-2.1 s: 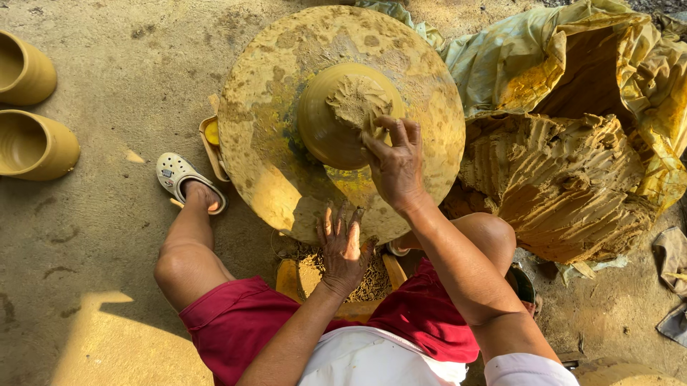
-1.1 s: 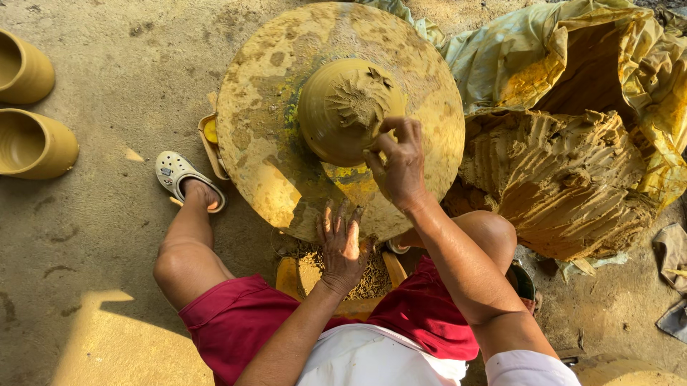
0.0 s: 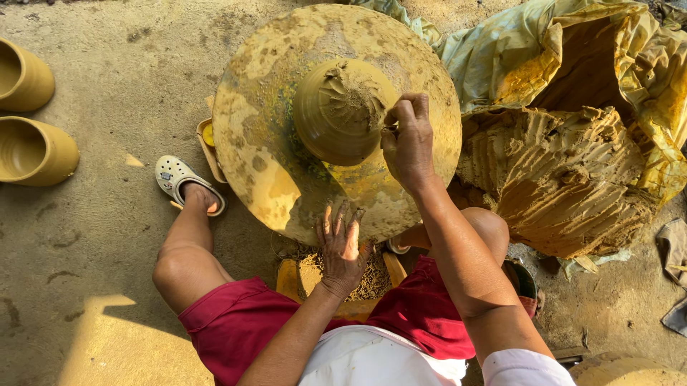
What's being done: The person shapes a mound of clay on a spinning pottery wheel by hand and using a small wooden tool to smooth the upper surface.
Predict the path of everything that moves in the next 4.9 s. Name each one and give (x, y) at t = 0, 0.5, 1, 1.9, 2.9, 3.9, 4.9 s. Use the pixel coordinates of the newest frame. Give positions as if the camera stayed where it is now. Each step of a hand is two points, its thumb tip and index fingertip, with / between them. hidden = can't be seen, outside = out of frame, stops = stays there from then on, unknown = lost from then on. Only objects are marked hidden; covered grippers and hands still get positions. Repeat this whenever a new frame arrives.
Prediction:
left hand: (374, 238)/(358, 209) (310, 198)/(285, 174) (249, 161)/(209, 147) (248, 167)/(216, 165) (375, 262)/(358, 248) (258, 150)/(228, 143) (387, 269)/(384, 259)
right hand: (385, 130)/(383, 117) (528, 95)/(525, 89) (374, 128)/(374, 94) (544, 148)/(560, 124) (383, 94)/(383, 85) (389, 105)/(393, 83) (386, 108)/(390, 89)

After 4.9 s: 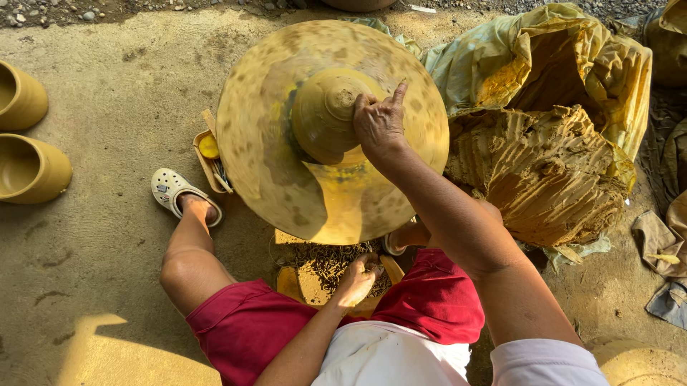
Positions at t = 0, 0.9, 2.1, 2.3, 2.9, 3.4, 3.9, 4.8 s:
round pottery wheel: (333, 132) (333, 132) (333, 132) (333, 132) (333, 132) (333, 132) (323, 125) (319, 125)
domed clay mound: (339, 116) (338, 111) (326, 110) stops
small flat wooden tool: hidden hidden (491, 250) (491, 250) (483, 262) (487, 269) (636, 229) (379, 93)
left hand: (381, 270)/(378, 260) (383, 270)/(378, 260) (356, 276)/(356, 262) (354, 281)/(354, 267) (347, 288)/(335, 274) (357, 285)/(353, 272) (216, 164)/(209, 173) (365, 272)/(366, 261)
right hand: (373, 115)/(376, 97) (379, 125)/(381, 112) unknown

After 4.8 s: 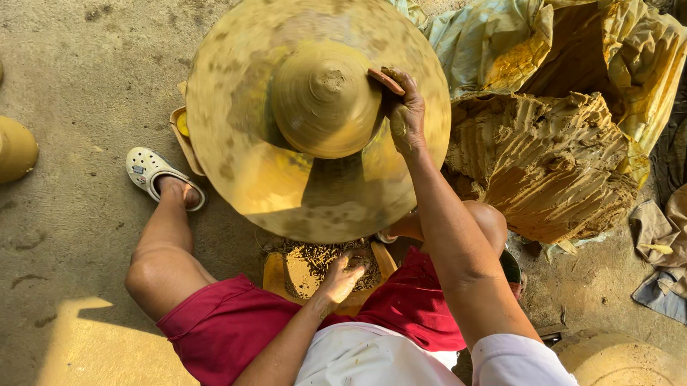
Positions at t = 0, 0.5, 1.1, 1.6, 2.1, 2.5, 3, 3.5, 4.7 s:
small flat wooden tool: (386, 81) (386, 86) (364, 71) (353, 75) (350, 75) (339, 80) (337, 83) (336, 82) (367, 70)
left hand: (363, 270)/(365, 257) (288, 205)/(294, 199) (366, 274)/(368, 261) (361, 270)/(361, 258) (362, 271)/(361, 261) (362, 269)/(357, 257) (362, 270)/(359, 256) (362, 270)/(359, 258) (332, 233)/(333, 245)
right hand: (387, 92)/(387, 72) (387, 91)/(389, 74) (380, 90)/(375, 68) (366, 88)/(360, 67) (364, 89)/(359, 66) (356, 88)/(347, 70) (354, 91)/(345, 74) (353, 91)/(344, 74) (381, 79)/(374, 60)

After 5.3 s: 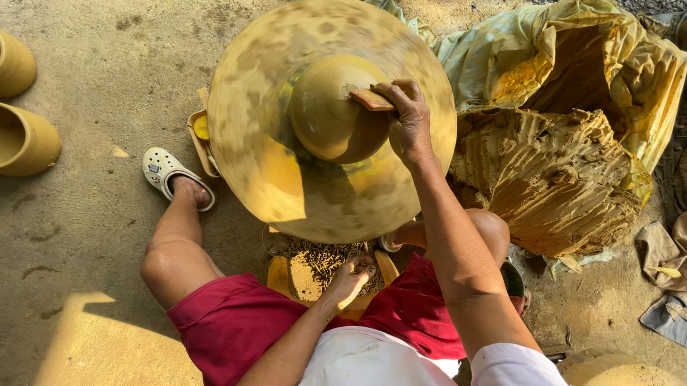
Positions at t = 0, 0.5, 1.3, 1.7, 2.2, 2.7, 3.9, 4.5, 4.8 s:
small flat wooden tool: (371, 100) (369, 100) (361, 101) (357, 100) (352, 104) (360, 101) (344, 97) (357, 115) (364, 110)
left hand: (370, 274)/(372, 265) (370, 274)/(370, 266) (371, 274)/(371, 264) (369, 275)/(371, 264) (377, 270)/(379, 261) (265, 194)/(272, 201) (371, 274)/(370, 267) stops
right hand: (385, 108)/(378, 86) (383, 107)/(374, 85) (382, 112)/(368, 87) (375, 111)/(363, 86) (373, 115)/(360, 89) (381, 118)/(366, 89) (369, 101)/(346, 80) (372, 128)/(359, 98) (386, 121)/(373, 95)

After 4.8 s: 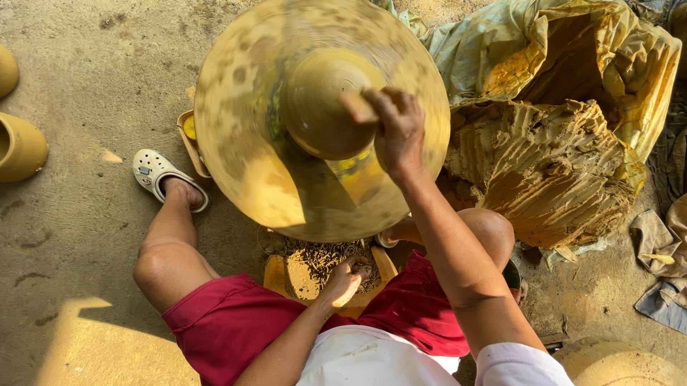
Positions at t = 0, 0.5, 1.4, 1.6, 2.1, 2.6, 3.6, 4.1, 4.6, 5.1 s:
small flat wooden tool: (360, 107) (359, 94) (356, 97) (354, 98) (355, 104) (355, 106) (382, 111) (403, 100) (401, 102) (395, 104)
left hand: (369, 273)/(368, 264) (368, 272)/(367, 265) (369, 272)/(367, 264) (370, 272)/(367, 265) (283, 180)/(275, 162) (375, 277)/(379, 268) (368, 278)/(371, 267) (371, 273)/(369, 261) stops
right hand: (382, 118)/(369, 91) (377, 104)/(366, 79) (373, 110)/(362, 83) (373, 112)/(361, 85) (376, 122)/(363, 90) (374, 126)/(361, 92) (392, 126)/(390, 99) (398, 119)/(397, 92) (396, 110)/(394, 91) (393, 119)/(393, 95)

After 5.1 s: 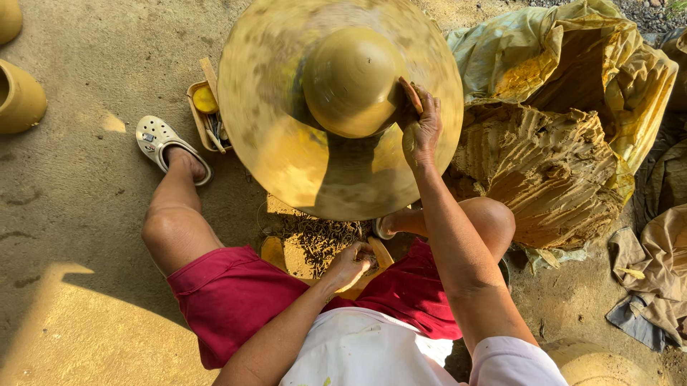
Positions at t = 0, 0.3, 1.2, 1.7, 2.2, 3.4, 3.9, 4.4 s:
small flat wooden tool: (411, 95) (421, 86) (400, 76) (398, 74) (393, 71) (382, 70) stops
right hand: (408, 111)/(411, 87) (418, 103)/(423, 84) (409, 93)/(411, 74) (407, 93)/(410, 72) (406, 90)/(405, 68) (397, 85)/(392, 66) stops

